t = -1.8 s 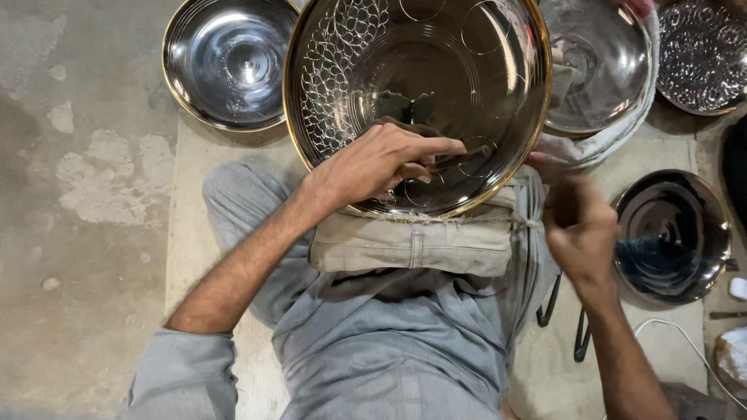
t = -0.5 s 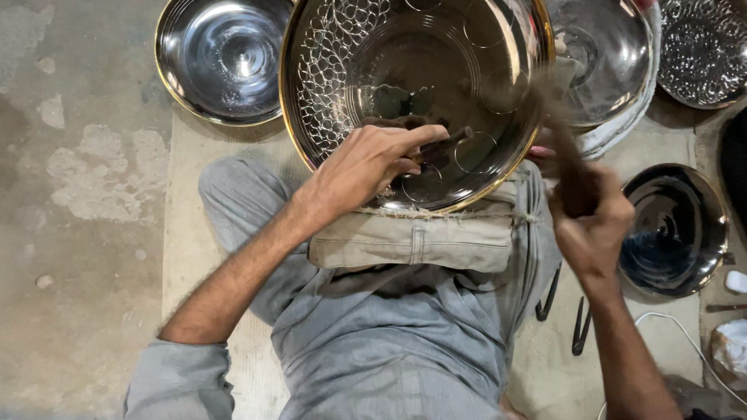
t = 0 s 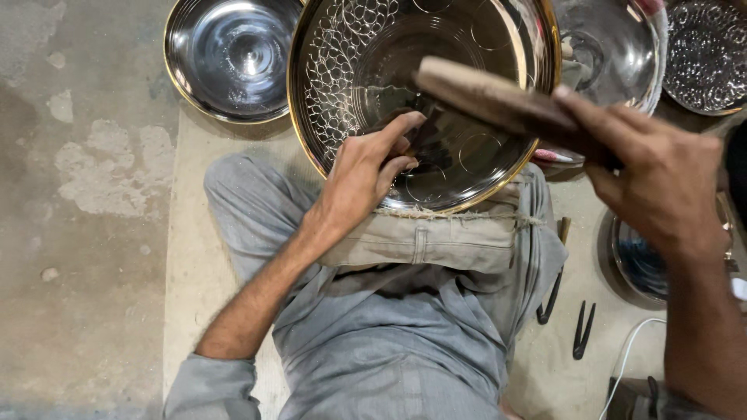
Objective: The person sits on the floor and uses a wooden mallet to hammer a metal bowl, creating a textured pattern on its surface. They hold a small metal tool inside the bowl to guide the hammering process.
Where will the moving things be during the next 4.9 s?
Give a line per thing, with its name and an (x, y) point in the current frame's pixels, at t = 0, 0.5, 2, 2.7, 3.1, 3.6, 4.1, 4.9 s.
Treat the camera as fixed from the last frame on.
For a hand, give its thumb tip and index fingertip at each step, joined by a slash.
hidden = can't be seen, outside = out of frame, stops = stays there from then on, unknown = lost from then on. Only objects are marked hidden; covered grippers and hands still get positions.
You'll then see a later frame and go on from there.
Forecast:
wooden mallet: (514, 110) (477, 96) (527, 118) (610, 102) (540, 135) (557, 177) (568, 224) (512, 152)
small metal chisel: (416, 133) (386, 135) (443, 138) (443, 136) (447, 139) (456, 156) (452, 184) (431, 152)
left hand: (412, 161)/(418, 112) (404, 158)/(390, 114) (429, 165)/(450, 115) (429, 166)/(446, 114) (426, 171)/(451, 122) (424, 176)/(462, 137) (414, 179)/(467, 168) (406, 173)/(443, 131)
right hand: (578, 155)/(568, 97) (571, 118)/(529, 67) (582, 159)/(588, 125) (558, 177)/(586, 136) (558, 189)/(571, 156) (549, 211)/(565, 189) (540, 222)/(557, 219) (554, 197)/(554, 168)

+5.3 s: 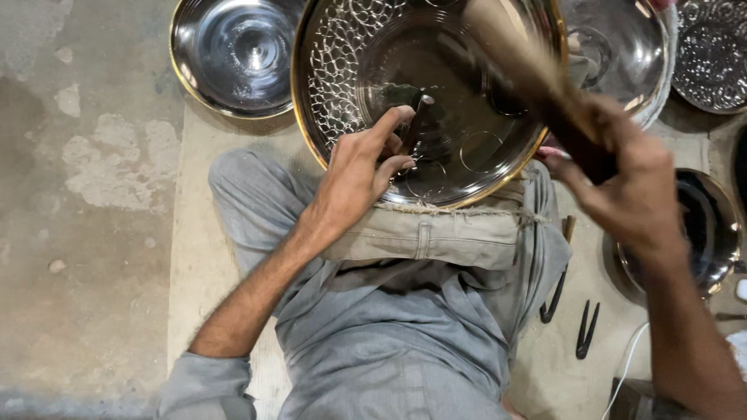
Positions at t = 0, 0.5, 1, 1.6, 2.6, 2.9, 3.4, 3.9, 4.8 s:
wooden mallet: (543, 84) (484, 98) (493, 97) (539, 118) (525, 126) (544, 125) (583, 190) (619, 157) (497, 94)
small metal chisel: (414, 126) (393, 134) (387, 131) (436, 126) (436, 135) (448, 142) (457, 160) (453, 162) (398, 131)
left hand: (408, 161)/(411, 111) (398, 158)/(388, 109) (403, 161)/(379, 113) (423, 159)/(434, 107) (427, 165)/(443, 114) (420, 174)/(447, 127) (427, 182)/(463, 142) (417, 181)/(460, 144) (401, 165)/(391, 116)
right hand: (554, 161)/(580, 108) (578, 126)/(544, 75) (587, 132)/(546, 69) (601, 177)/(593, 116) (580, 181)/(578, 121) (574, 173)/(590, 120) (558, 215)/(596, 181) (556, 215)/(594, 183) (580, 119)/(544, 70)

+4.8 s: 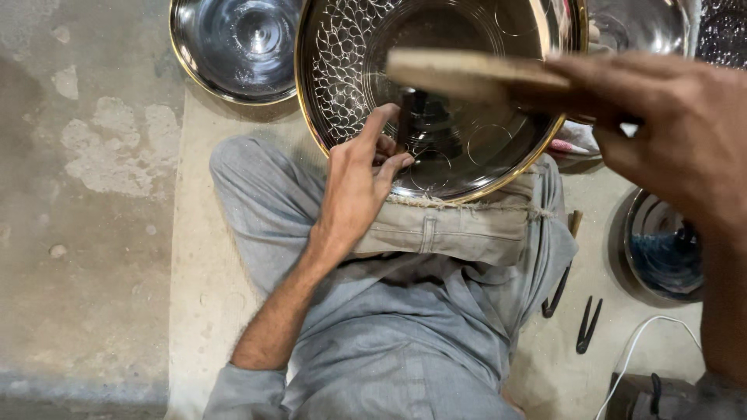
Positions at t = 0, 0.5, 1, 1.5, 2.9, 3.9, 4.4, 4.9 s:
wooden mallet: (508, 84) (507, 88) (531, 114) (527, 96) (525, 107) (530, 136) (531, 166) (530, 216)
small metal chisel: (404, 121) (401, 124) (432, 119) (434, 117) (436, 124) (447, 134) (448, 153) (451, 177)
left hand: (406, 156)/(397, 105) (412, 157)/(395, 107) (426, 155)/(429, 98) (425, 153)/(431, 99) (429, 156)/(434, 102) (429, 163)/(444, 114) (428, 175)/(465, 133) (429, 182)/(470, 158)
right hand: (594, 112)/(559, 59) (593, 124)/(558, 61) (607, 159)/(586, 98) (596, 152)/(580, 86) (600, 173)/(585, 104) (580, 216)/(579, 144) (554, 236)/(570, 174) (535, 271)/(558, 226)

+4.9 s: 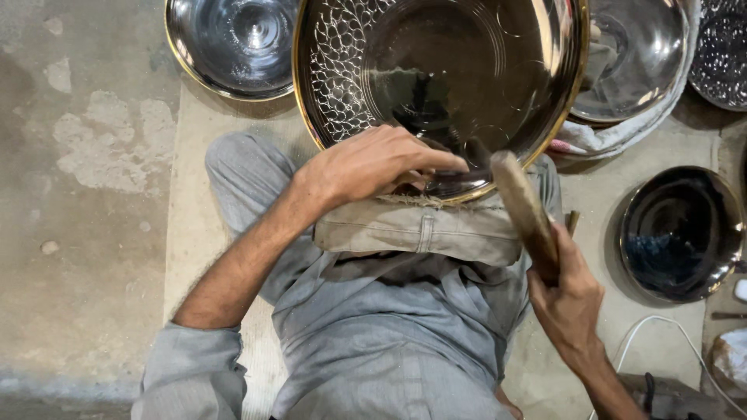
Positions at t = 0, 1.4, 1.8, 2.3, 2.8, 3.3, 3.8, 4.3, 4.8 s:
wooden mallet: (528, 216) (566, 26) (521, 43) (521, 66) (555, 79) (545, 119) (485, 173) (314, 199) (471, 109)
small metal chisel: (449, 176) (397, 100) (400, 102) (412, 102) (446, 101) (446, 106) (355, 165) (182, 132) (324, 132)
left hand: (427, 181)/(468, 158) (410, 126)/(387, 79) (419, 128)/(391, 78) (422, 128)/(405, 77) (429, 136)/(446, 81) (429, 138)/(450, 82) (356, 193)/(357, 137) (216, 153)/(174, 119) (343, 156)/(310, 106)
right hand: (532, 270)/(556, 226) (615, 83)/(579, 8) (629, 84)/(592, 1) (624, 96)/(584, 20) (620, 139)/(623, 67) (594, 188)/(598, 126) (508, 255)/(508, 188) (372, 268)/(360, 206) (495, 215)/(509, 152)

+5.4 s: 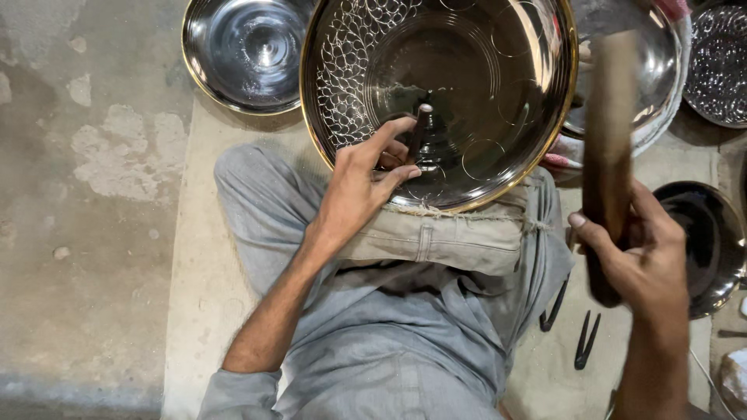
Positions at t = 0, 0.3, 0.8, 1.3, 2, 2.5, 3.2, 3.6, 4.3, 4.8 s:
wooden mallet: (608, 163) (559, 131) (529, 94) (525, 66) (490, 64) (493, 52) (506, 107) (555, 75) (573, 166) (586, 183)
small metal chisel: (418, 136) (422, 134) (421, 135) (418, 133) (403, 137) (395, 138) (409, 139) (427, 139) (451, 155) (459, 165)
left hand: (418, 173)/(413, 119) (419, 173)/(419, 117) (418, 169)/(418, 117) (416, 169)/(413, 118) (411, 170)/(397, 122) (412, 173)/(390, 126) (418, 173)/(404, 121) (423, 174)/(424, 123) (434, 190)/(458, 138) (432, 193)/(465, 149)
right hand: (575, 223)/(604, 175) (576, 211)/(596, 138) (599, 150)/(587, 88) (588, 138)/(571, 75) (563, 113)/(539, 49) (558, 113)/(532, 50) (589, 129)/(560, 67) (582, 147)/(566, 82) (569, 230)/(597, 180) (572, 236)/(596, 190)

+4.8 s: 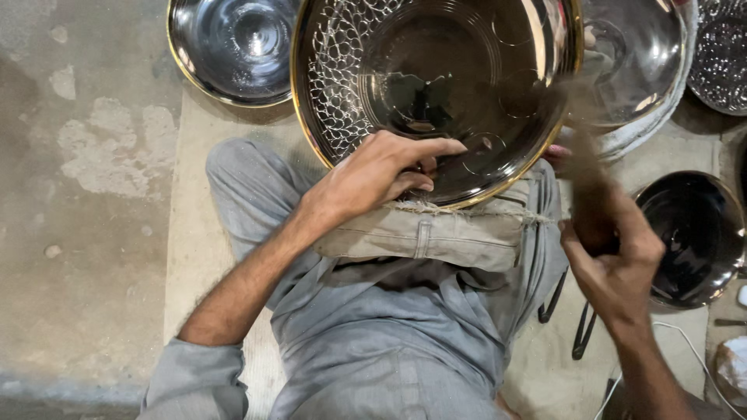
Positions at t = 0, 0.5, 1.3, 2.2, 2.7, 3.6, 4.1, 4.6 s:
wooden mallet: (587, 175) (639, 257) (590, 176) (535, 101) (495, 60) (542, 78) (549, 119) (621, 189)
small metal chisel: (458, 157) (460, 193) (451, 155) (422, 131) (386, 128) (419, 129) (435, 138) (456, 170)
left hand: (430, 187)/(464, 141) (428, 190)/(472, 175) (419, 179)/(455, 138) (412, 167)/(419, 115) (399, 163)/(381, 115) (416, 169)/(416, 113) (424, 172)/(436, 119) (425, 193)/(463, 156)
right hand: (572, 229)/(597, 182) (551, 266)/(587, 239) (554, 242)/(587, 194) (581, 162)/(582, 99) (566, 97)/(538, 33) (588, 145)/(585, 72) (579, 181)/(589, 119) (557, 231)/(581, 203)

